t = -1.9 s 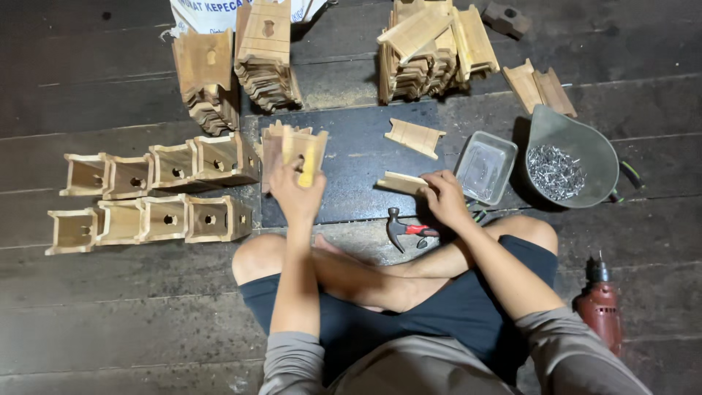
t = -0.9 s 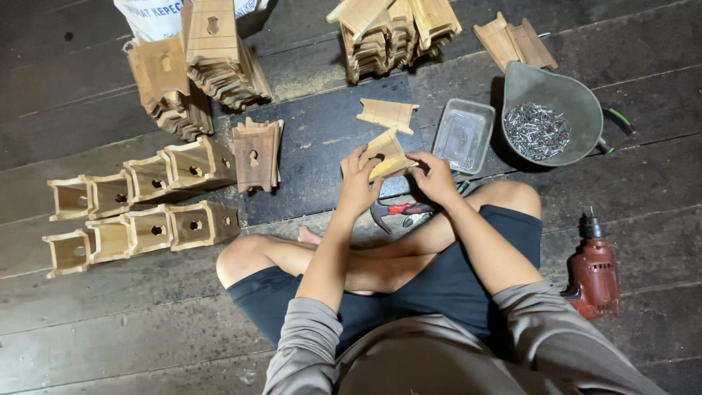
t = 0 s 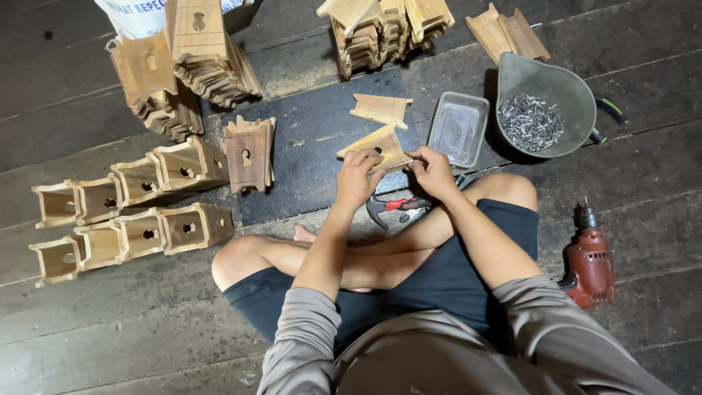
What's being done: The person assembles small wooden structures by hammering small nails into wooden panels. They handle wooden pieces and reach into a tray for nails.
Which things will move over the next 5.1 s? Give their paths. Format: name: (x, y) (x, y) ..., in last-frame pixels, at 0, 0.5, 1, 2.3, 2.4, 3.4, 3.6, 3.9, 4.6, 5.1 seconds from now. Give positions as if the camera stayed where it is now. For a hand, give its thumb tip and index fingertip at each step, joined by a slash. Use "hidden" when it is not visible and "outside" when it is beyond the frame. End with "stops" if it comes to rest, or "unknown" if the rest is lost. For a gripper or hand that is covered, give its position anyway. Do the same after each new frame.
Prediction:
right hand: (411, 163)/(405, 154) (410, 164)/(406, 156) (411, 164)/(408, 154) (411, 163)/(408, 154) (411, 164)/(408, 155) (460, 139)/(458, 133) (456, 136)/(454, 129) (425, 141)/(426, 136) (406, 153)/(406, 153) (405, 157)/(395, 158)

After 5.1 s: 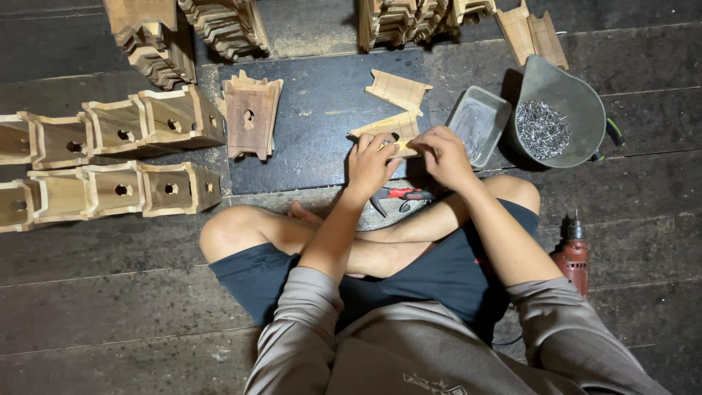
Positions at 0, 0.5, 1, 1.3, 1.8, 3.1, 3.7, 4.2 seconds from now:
claw hammer with red and black handle: (395, 193) (395, 193) (395, 193) (395, 193) (394, 194) (435, 165) (440, 160) (431, 164)
right hand: (421, 146)/(412, 145) (418, 152)/(413, 150) (415, 154)/(410, 152) (418, 166)/(417, 155) (408, 206)/(399, 187) (436, 182)/(439, 164) (439, 177)/(444, 159) (434, 181)/(435, 165)

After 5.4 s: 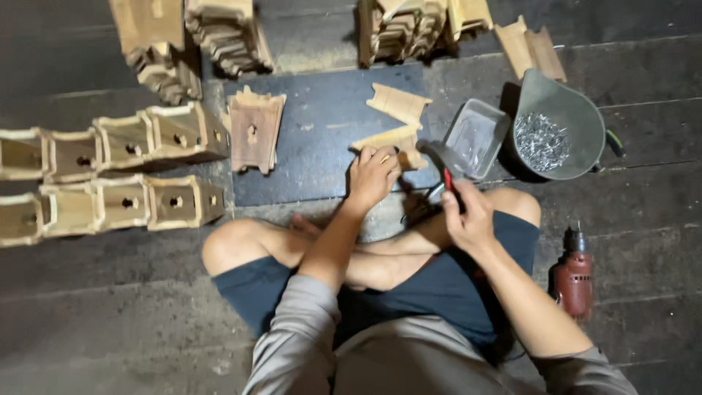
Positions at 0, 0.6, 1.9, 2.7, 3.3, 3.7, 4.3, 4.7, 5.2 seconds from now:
yellowish wooden panel with keyhole cutout: (392, 147) (393, 147) (394, 146) (385, 138) (387, 139) (386, 136) (371, 98) (402, 140) (398, 137)
plain notched wooden panel: hidden hidden hidden (395, 159) (400, 160) (398, 151) (356, 130) hidden hidden
claw hammer with red and black handle: (446, 176) (446, 174) (434, 184) (409, 201) stops
left hand: (397, 171)/(394, 170) (398, 171)/(394, 168) (400, 172)/(397, 164) (368, 159)/(360, 149) (377, 165)/(367, 156) (367, 154)/(358, 149) (340, 142)/(340, 137) (380, 165)/(376, 157) (380, 170)/(374, 161)
right hand: (446, 195)/(447, 181) (445, 192)/(448, 179) (438, 198)/(437, 185) (452, 152)/(455, 143) (459, 153)/(458, 143) (459, 151)/(457, 143) (465, 137)/(463, 132) (445, 129)/(446, 125) (388, 161)/(385, 161)

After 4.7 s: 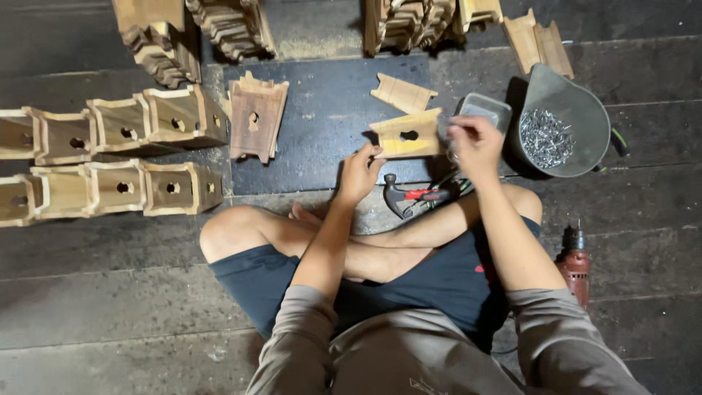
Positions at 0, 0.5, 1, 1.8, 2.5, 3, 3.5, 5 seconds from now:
claw hammer with red and black handle: (412, 195) (412, 195) (412, 195) (412, 195) (410, 197) (422, 175) (410, 169) (422, 174)
right hand: (454, 125)/(455, 122) (394, 156)/(390, 157) (393, 156)/(392, 157) (395, 156)/(391, 155) (419, 205)/(422, 194) (421, 190)/(420, 172) (416, 183)/(413, 170) (425, 193)/(419, 187)

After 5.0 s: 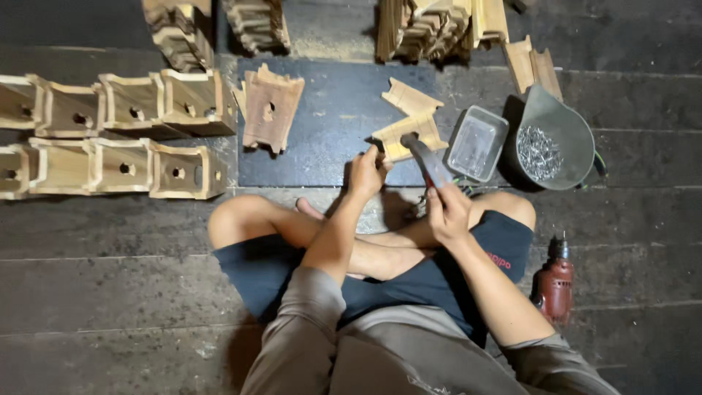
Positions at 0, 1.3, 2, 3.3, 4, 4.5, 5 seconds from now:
claw hammer with red and black handle: (429, 176) (410, 207) stops
right hand: (433, 192)/(427, 186) (466, 157)/(467, 147) (460, 164)/(461, 148) (468, 157)/(469, 151) (457, 166)/(454, 160) (469, 147)/(470, 147) (427, 152)/(427, 152)

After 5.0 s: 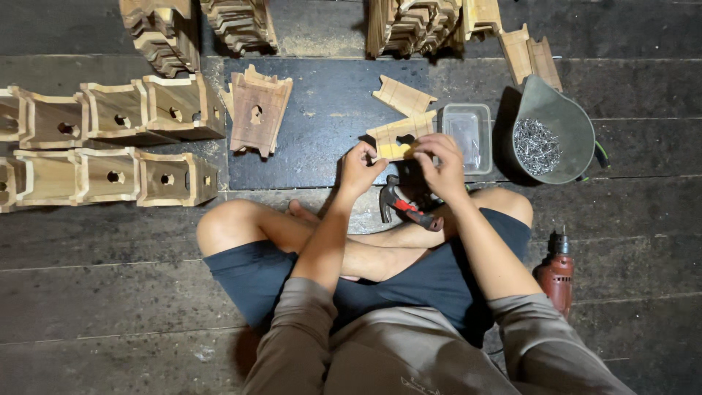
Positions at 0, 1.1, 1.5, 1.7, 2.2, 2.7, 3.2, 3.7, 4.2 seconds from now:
claw hammer with red and black handle: (403, 206) (403, 206) (403, 206) (403, 206) (403, 206) (403, 206) (409, 206) (445, 172) (428, 171)
right hand: (414, 150)/(414, 150) (419, 154)/(411, 152) (414, 157)/(408, 140) (412, 156)/(406, 143) (400, 153)/(402, 156) (402, 157)/(400, 158) (408, 223)/(406, 207) (452, 187)/(439, 174) (430, 178)/(422, 175)

